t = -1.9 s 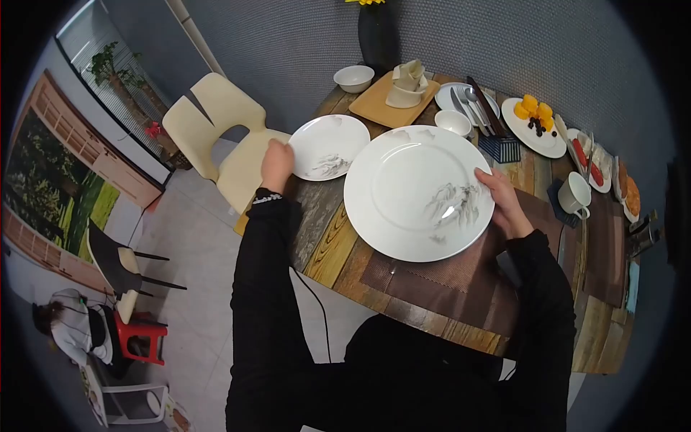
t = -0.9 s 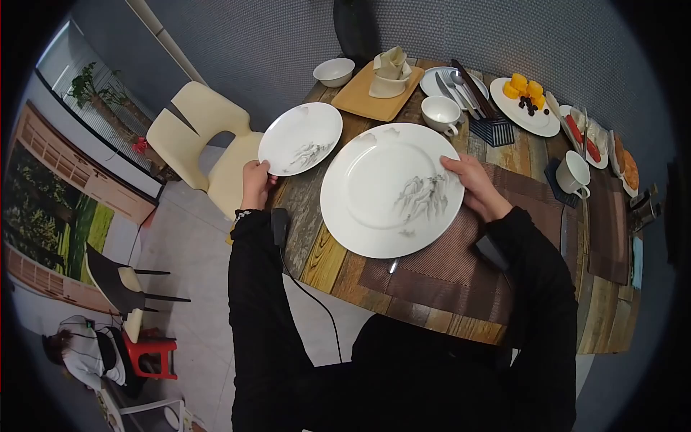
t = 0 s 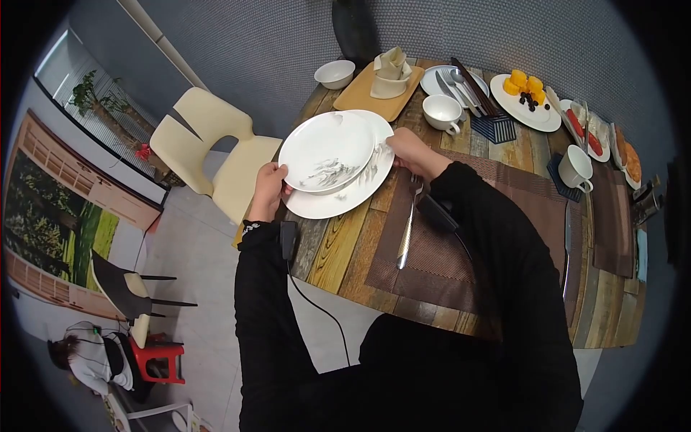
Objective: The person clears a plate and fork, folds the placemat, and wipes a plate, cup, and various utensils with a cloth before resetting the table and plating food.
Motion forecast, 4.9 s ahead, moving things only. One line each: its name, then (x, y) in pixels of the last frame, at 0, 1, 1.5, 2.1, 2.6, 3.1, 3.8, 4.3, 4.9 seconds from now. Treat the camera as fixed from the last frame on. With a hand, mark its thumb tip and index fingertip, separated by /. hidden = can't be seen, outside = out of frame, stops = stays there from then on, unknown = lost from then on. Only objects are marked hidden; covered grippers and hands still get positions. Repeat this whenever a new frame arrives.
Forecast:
silver fork: (410, 221) (410, 221) (410, 221) (410, 221) (410, 221) (426, 210) (494, 99) (478, 96) (469, 94)
left hand: (287, 164)/(289, 171) (286, 180)/(290, 187) (273, 180)/(273, 195) (269, 177)/(265, 184) (402, 195)/(386, 202) (431, 211)/(419, 212) (495, 99)/(493, 113) (485, 158)/(485, 153) (472, 159)/(476, 163)
right hand: (388, 142)/(381, 147) (388, 157)/(393, 161) (388, 160)/(389, 159) (394, 155)/(394, 152) (461, 181)/(462, 177) (491, 251)/(494, 243) (509, 138)/(509, 129) (485, 106)/(487, 104) (474, 100)/(475, 98)

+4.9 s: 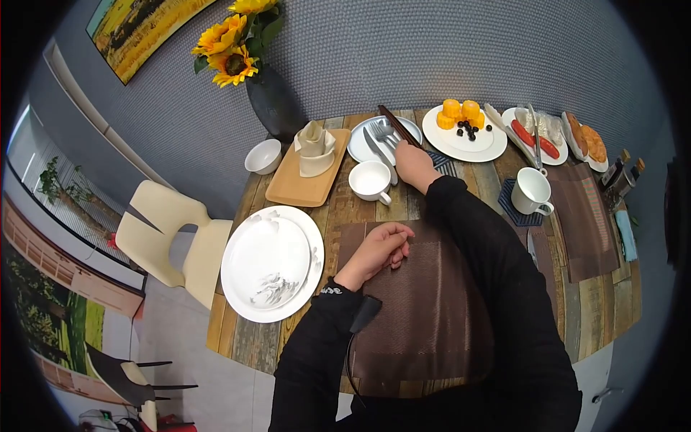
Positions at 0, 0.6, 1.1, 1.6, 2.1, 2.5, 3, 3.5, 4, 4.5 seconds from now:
silver table knife: (532, 248) (532, 248) (532, 248) (532, 248) (532, 248) (531, 285) (530, 278) (450, 207) (407, 168) (389, 151)
left hand: (405, 233)/(412, 235) (404, 233)/(411, 235) (404, 234)/(412, 237) (405, 235)/(412, 237) (439, 268)/(428, 268) (495, 298)/(482, 301) (518, 323)/(501, 326) (474, 236)/(478, 247) (432, 225)/(439, 227) (407, 225)/(417, 225)
right hand: (403, 156)/(405, 152) (401, 157)/(402, 160) (401, 160)/(401, 160) (410, 161)/(409, 161) (519, 251)/(524, 247) (540, 301)/(547, 292) (532, 284)/(537, 281) (449, 214)/(460, 214) (402, 173)/(413, 174) (389, 157)/(390, 157)

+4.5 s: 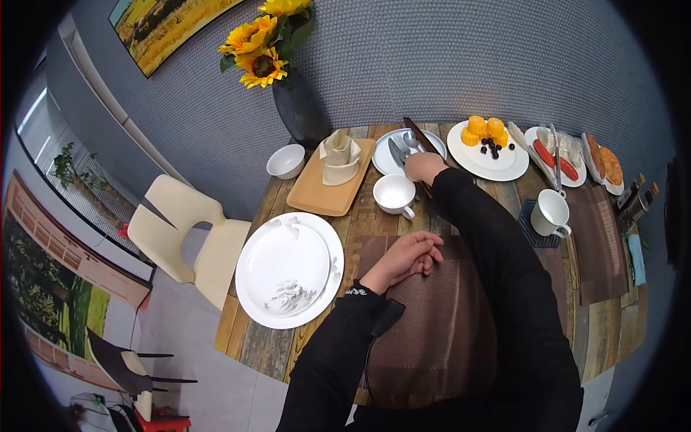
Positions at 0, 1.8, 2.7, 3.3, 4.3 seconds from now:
white mug: (550, 214) (550, 214) (550, 214) (549, 213) (428, 217)
left hand: (430, 241)/(439, 242) (432, 244)/(441, 244) (448, 250)/(453, 250) (542, 215)/(535, 210) (418, 223)/(423, 225)
right hand: (414, 171)/(414, 171) (407, 165)/(407, 165) (506, 199)/(501, 195) (565, 221)/(570, 219) (455, 232)/(453, 245)

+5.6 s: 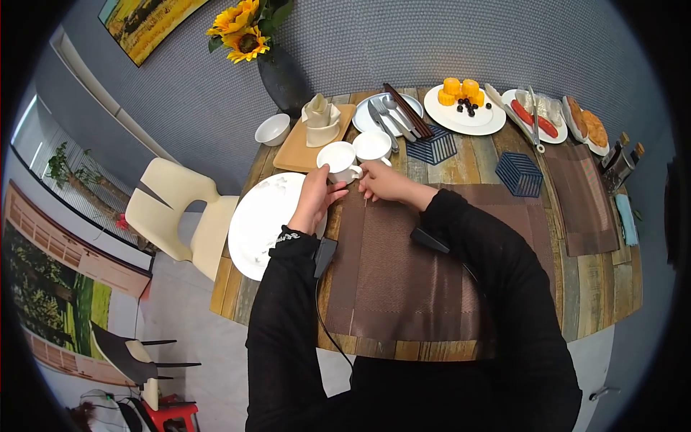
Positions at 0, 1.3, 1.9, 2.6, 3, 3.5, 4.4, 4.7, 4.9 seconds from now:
dark blue hexagonal coaster: (519, 174) (521, 173) (488, 158) (431, 152) (432, 146) stops
left hand: (326, 165)/(331, 167) (516, 185)/(503, 166) (478, 174)/(466, 154) (427, 169)/(415, 156) (426, 170)/(413, 153) (421, 165)/(412, 150) (424, 165)/(413, 149) (438, 192)/(436, 173) (461, 249)/(469, 203)
right hand: (362, 180)/(358, 179) (545, 173)/(544, 170) (516, 152)/(514, 159) (460, 158)/(459, 165) (460, 149)/(457, 154) (459, 149)/(457, 155) (454, 159)/(462, 151) (495, 164)/(494, 163) (532, 179)/(532, 178)

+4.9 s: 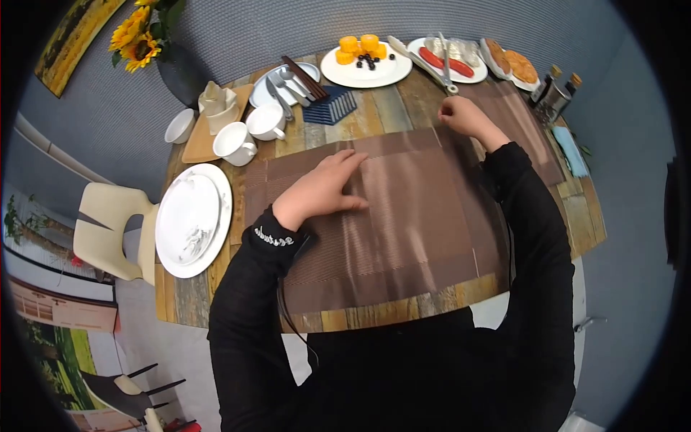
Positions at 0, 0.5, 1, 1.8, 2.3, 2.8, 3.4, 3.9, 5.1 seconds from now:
folded brown woven placemat: (516, 130) (516, 130) (511, 137) (528, 147) (524, 166) (476, 193) (333, 221) (301, 230) (301, 226)
left hand: (362, 203)/(363, 154) (370, 243)/(377, 177) (377, 234)/(377, 177) (495, 148)/(499, 158) (492, 160)/(491, 154) (432, 187)/(432, 172) (277, 245)/(280, 235) (245, 243)/(240, 258) (248, 245)/(242, 256)
right hand: (442, 119)/(443, 118) (542, 149)/(552, 143) (542, 155)/(554, 158) (566, 164)/(563, 162) (560, 189)/(555, 185) (525, 167)/(514, 165) (385, 192)/(397, 195) (343, 205)/(360, 219) (475, 172)/(480, 175)

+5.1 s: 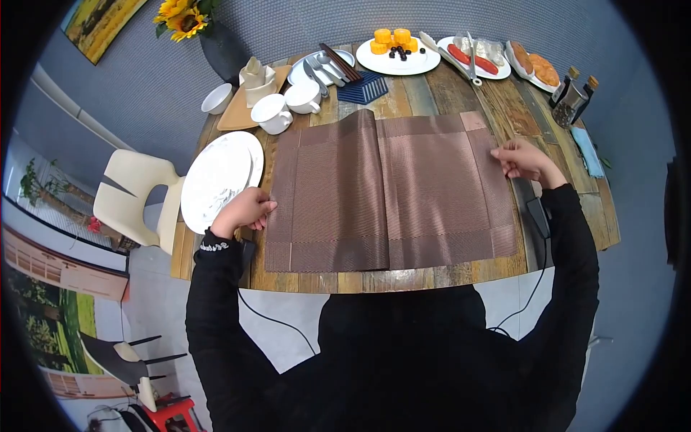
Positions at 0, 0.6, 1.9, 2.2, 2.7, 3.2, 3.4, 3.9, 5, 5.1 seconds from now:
brown woven placemat: (393, 192) (365, 203) (326, 191) (327, 192) (374, 169) (501, 170) (521, 171) (540, 140) (531, 126) (531, 126)
folded brown woven placemat: (327, 194) (304, 197) (325, 194) (324, 195) (370, 171) (497, 172) (518, 172) (537, 142) (529, 128) (529, 128)
left hand: (275, 203)/(267, 214) (278, 202)/(268, 216) (281, 201)/(269, 216) (282, 200)/(269, 215) (314, 168)/(300, 171) (448, 152)/(443, 147) (478, 150)/(473, 145) (511, 139)/(499, 119) (439, 155)/(435, 157) (396, 156)/(389, 164)
right hand: (495, 154)/(499, 157) (321, 154)/(327, 162) (387, 145)/(391, 133) (366, 170)/(366, 168) (412, 157)/(404, 132) (525, 160)/(522, 149) (544, 158)/(542, 152) (558, 135)/(559, 130) (472, 143)/(467, 127) (444, 152)/(436, 139)

